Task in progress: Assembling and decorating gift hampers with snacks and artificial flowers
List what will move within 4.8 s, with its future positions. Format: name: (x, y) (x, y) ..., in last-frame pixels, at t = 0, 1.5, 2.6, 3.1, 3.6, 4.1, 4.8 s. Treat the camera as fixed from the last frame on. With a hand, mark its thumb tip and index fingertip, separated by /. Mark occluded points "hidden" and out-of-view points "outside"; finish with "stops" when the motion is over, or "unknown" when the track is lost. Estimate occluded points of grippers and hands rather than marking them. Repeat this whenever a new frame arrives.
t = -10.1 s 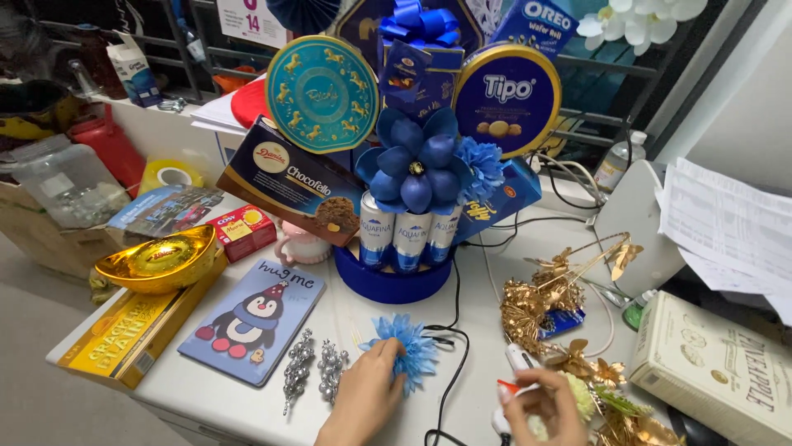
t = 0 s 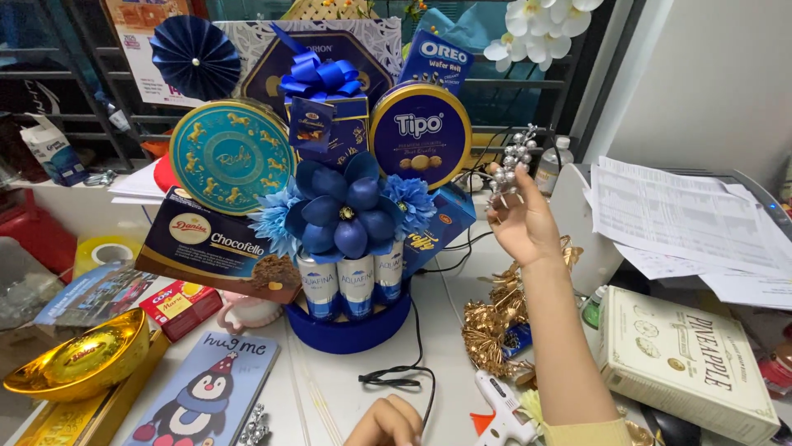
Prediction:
silver berry sprig: (514, 167) (436, 293) (424, 286) (413, 320) (451, 274) (483, 216) (483, 229)
right hand: (517, 168)/(510, 168) (429, 307)/(435, 283) (414, 325)/(414, 294) (421, 335)/(414, 309) (467, 278)/(464, 250) (494, 217)/(493, 198) (491, 225)/(488, 205)

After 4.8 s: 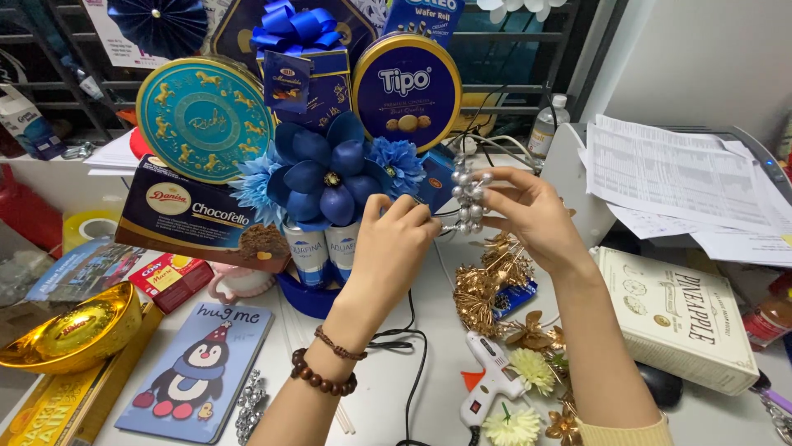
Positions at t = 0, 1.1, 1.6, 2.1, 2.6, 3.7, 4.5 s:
silver berry sprig: (468, 198) (468, 114) (446, 128) (443, 129) (441, 130) (450, 133) (453, 135)
silver berry sprig: (250, 405) (250, 405) (250, 405) (250, 405) (250, 405) (205, 425) (124, 389)
left hand: (435, 230)/(434, 233) (391, 219)/(382, 197) (327, 358)/(325, 343) (310, 377)/(310, 364) (300, 387)/(303, 373) (249, 424)/(237, 419) (245, 355)/(246, 345)
right hand: (476, 194)/(473, 173) (467, 129)/(474, 112) (449, 144)/(450, 134) (445, 145)/(447, 140) (444, 145)/(447, 137) (450, 150)/(455, 144) (450, 152)/(454, 146)

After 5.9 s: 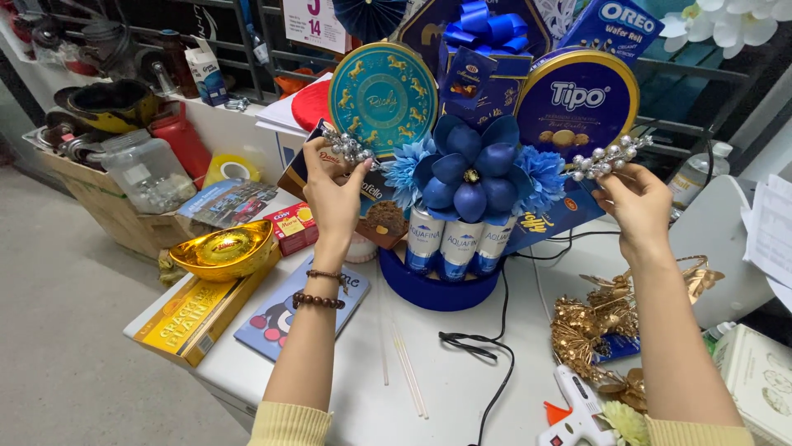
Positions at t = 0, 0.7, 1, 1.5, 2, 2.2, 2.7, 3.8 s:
silver berry sprig: (606, 159) (606, 159) (610, 158) (609, 157) (610, 151) (613, 150) (641, 199) (528, 241)
silver berry sprig: (348, 149) (357, 143) (358, 144) (357, 144) (341, 143) (337, 151) (362, 224) (393, 232)
left hand: (370, 160)/(333, 146) (375, 158)/(351, 155) (374, 156)/(354, 154) (373, 157)/(356, 157) (359, 162)/(338, 160) (353, 167)/(333, 165) (378, 235)/(359, 232) (398, 249)/(387, 241)
right hand: (599, 174)/(606, 167) (598, 173)/(608, 163) (600, 172)/(609, 163) (600, 171)/(610, 163) (606, 167)/(617, 156) (610, 163)/(620, 153) (629, 208)/(639, 203) (526, 256)/(534, 249)

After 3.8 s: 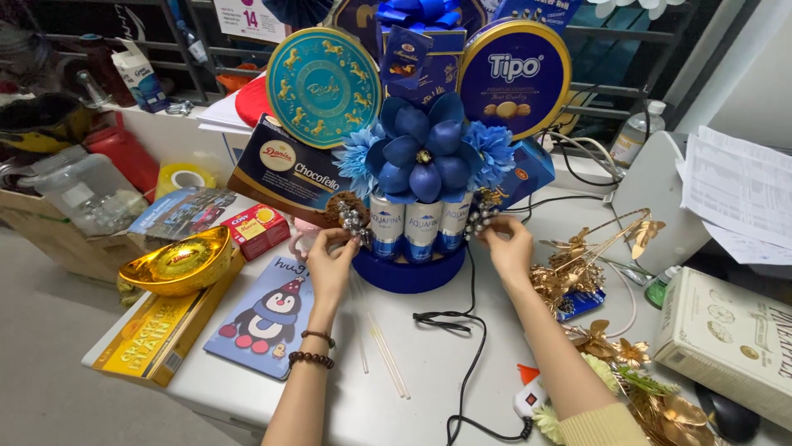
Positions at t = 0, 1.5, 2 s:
silver berry sprig: (483, 213) (492, 227) (507, 246)
silver berry sprig: (350, 221) (333, 232) (332, 263)
left hand: (357, 236)/(346, 230) (347, 245)/(326, 233) (351, 269)/(324, 258)
right hand: (483, 227)/(489, 219) (480, 231)/(487, 228) (507, 249)/(510, 255)

